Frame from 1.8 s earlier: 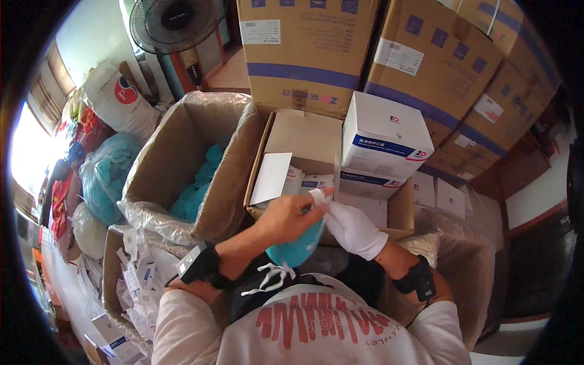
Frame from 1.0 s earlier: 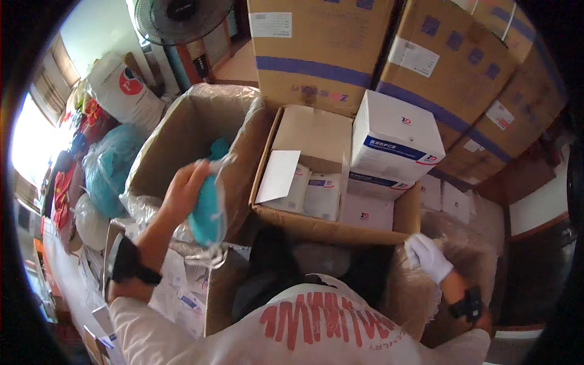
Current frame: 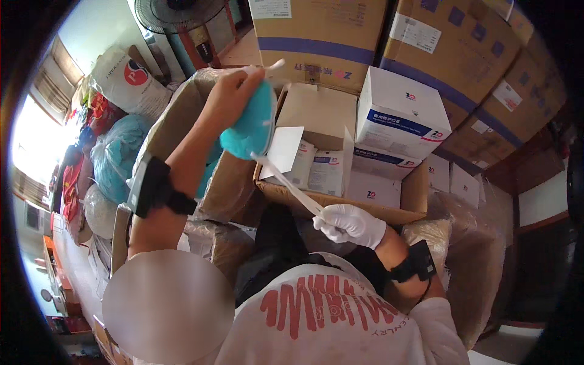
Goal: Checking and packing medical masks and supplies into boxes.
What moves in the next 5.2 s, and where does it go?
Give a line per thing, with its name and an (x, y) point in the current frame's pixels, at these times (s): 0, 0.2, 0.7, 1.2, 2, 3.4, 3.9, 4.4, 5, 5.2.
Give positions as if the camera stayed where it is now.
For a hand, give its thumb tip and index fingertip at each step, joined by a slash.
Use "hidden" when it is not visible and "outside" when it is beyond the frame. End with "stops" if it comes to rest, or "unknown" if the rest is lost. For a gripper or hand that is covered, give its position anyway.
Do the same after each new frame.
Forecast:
bunch of teal masks with white straps: (251, 125) (260, 194) (299, 228) (269, 222) (238, 194) (229, 199) (258, 210) (251, 191) (267, 174) (258, 164)
left hand: (262, 70)/(256, 86) (296, 177)/(278, 161) (305, 183)/(320, 188) (298, 218)/(288, 213) (250, 174)/(251, 175) (247, 192)/(247, 190) (290, 198)/(280, 188) (271, 142)/(279, 165) (277, 125)/(277, 142) (264, 113)/(266, 127)
right hand: (327, 214)/(318, 227) (330, 201)/(327, 213) (313, 207)/(308, 203) (337, 245)/(336, 247) (377, 248)/(372, 252) (374, 270)/(375, 280) (357, 223)/(353, 224) (339, 219)/(334, 225) (299, 194)/(296, 189) (318, 221)/(313, 200)

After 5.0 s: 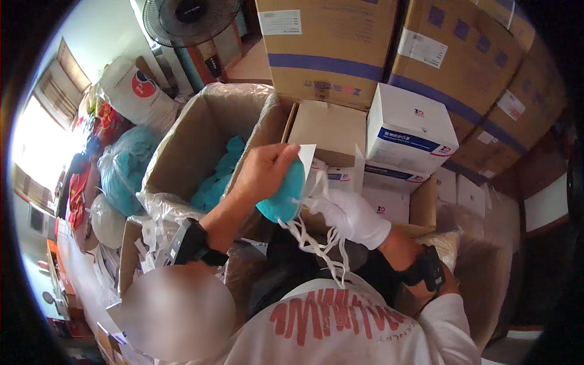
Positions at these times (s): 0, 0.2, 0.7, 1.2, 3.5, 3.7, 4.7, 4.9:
bunch of teal masks with white straps: (284, 194) (274, 183) (278, 180) (266, 138) hidden hidden hidden hidden
left hand: (294, 145)/(292, 161) (281, 133)/(281, 147) (290, 132)/(288, 144) (258, 104)/(263, 118) (175, 161)/(173, 157) (221, 143)/(225, 140) (289, 186)/(286, 181) (290, 186)/(286, 180)
right hand: (316, 214)/(312, 208) (334, 239)/(328, 218) (314, 206)/(306, 197) (317, 246)/(321, 248) (501, 252)/(500, 259) (481, 207)/(478, 205) (310, 190)/(316, 183) (309, 186)/(316, 178)

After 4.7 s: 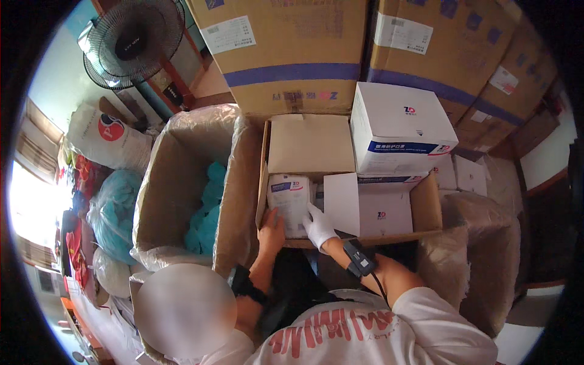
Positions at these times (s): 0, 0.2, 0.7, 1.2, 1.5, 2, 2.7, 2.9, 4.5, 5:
stack of white mask pouches: (289, 203) (291, 203) (298, 191) (357, 230) (352, 257) (325, 290) (319, 277) (298, 261) (331, 242) (158, 265)
bunch of teal masks with white straps: hidden hidden hidden hidden hidden hidden hidden (316, 241) hidden (412, 173)
left hand: (280, 217)/(275, 210) (281, 216)/(276, 209) (283, 205)/(282, 194) (338, 225)/(335, 214) (346, 236)/(350, 225) (351, 275)/(350, 265) (331, 221)/(334, 226) (290, 196)/(293, 198) (286, 217)/(287, 220) (148, 291)/(140, 286)
right hand: (303, 217)/(309, 205) (301, 213)/(307, 202) (318, 210)/(316, 201) (391, 210)/(384, 192) (404, 227)/(390, 197) (357, 281)/(360, 278) (343, 316)/(353, 308) (349, 330)/(360, 321) (354, 242)/(348, 229) (438, 187)/(427, 166)

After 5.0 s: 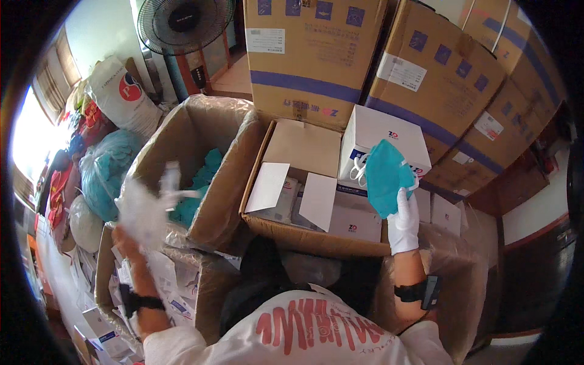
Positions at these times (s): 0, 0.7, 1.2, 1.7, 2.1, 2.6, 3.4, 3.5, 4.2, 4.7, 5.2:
bunch of teal masks with white straps: (388, 177) (331, 202) (340, 221) (319, 207) (305, 219) (302, 228) (309, 226) (310, 228) (296, 218) (255, 188) (240, 182)
left hand: (126, 232)/(120, 225) (280, 217)/(283, 200) (261, 170)/(259, 169) (297, 197)/(301, 199) (307, 219)/(296, 210) (308, 223)/(307, 211) (315, 209)/(320, 188) (313, 214)/(319, 196) (315, 177)/(309, 181) (261, 145)/(258, 152) (247, 135)/(247, 146)
right hand: (407, 189)/(403, 176) (354, 210)/(357, 192) (359, 216)/(358, 223) (348, 217)/(341, 211) (348, 211)/(353, 198) (323, 238)/(320, 231) (337, 209)/(337, 209) (341, 208)/(340, 209) (330, 218)/(320, 205) (342, 217)/(337, 221) (341, 202)/(333, 203)

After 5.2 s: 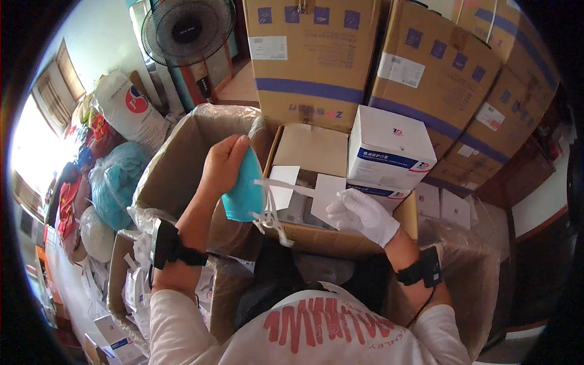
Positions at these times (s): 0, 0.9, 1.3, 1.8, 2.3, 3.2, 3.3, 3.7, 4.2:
bunch of teal masks with white straps: (244, 186) (261, 149) (226, 154) (233, 198) (236, 197) (295, 239) (278, 253) (247, 256) (194, 209)
left hand: (247, 140)/(248, 151) (267, 92)/(269, 105) (226, 103)/(222, 113) (254, 163)/(251, 163) (262, 174)/(261, 168) (312, 214)/(301, 214) (311, 236)/(299, 233) (289, 275)/(284, 266) (215, 178)/(212, 182)
right hand: (345, 199)/(337, 201) (304, 225)/(288, 230) (322, 219)/(306, 232) (328, 213)/(319, 214) (328, 224)/(331, 225) (318, 222)/(318, 218) (319, 245)/(320, 242) (361, 293)/(355, 294) (418, 259)/(414, 266)

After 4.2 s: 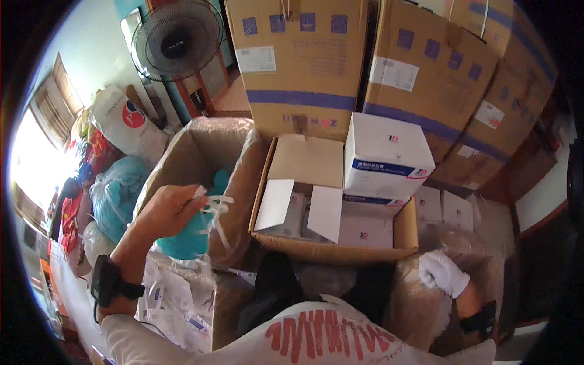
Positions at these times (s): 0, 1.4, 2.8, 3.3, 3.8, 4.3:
bunch of teal masks with white straps: (185, 232) (265, 174) (256, 243) (264, 262) (260, 269) (255, 274)
left hand: (204, 201)/(202, 204) (281, 107)/(292, 121) (296, 223)/(296, 210) (290, 232)/(293, 240) (296, 241)/(292, 254) (297, 252)/(291, 262)
right hand: (417, 270)/(413, 277) (300, 226)/(293, 229) (316, 228)/(309, 236) (323, 240)/(318, 243) (314, 227)/(310, 225) (307, 242)/(301, 236)

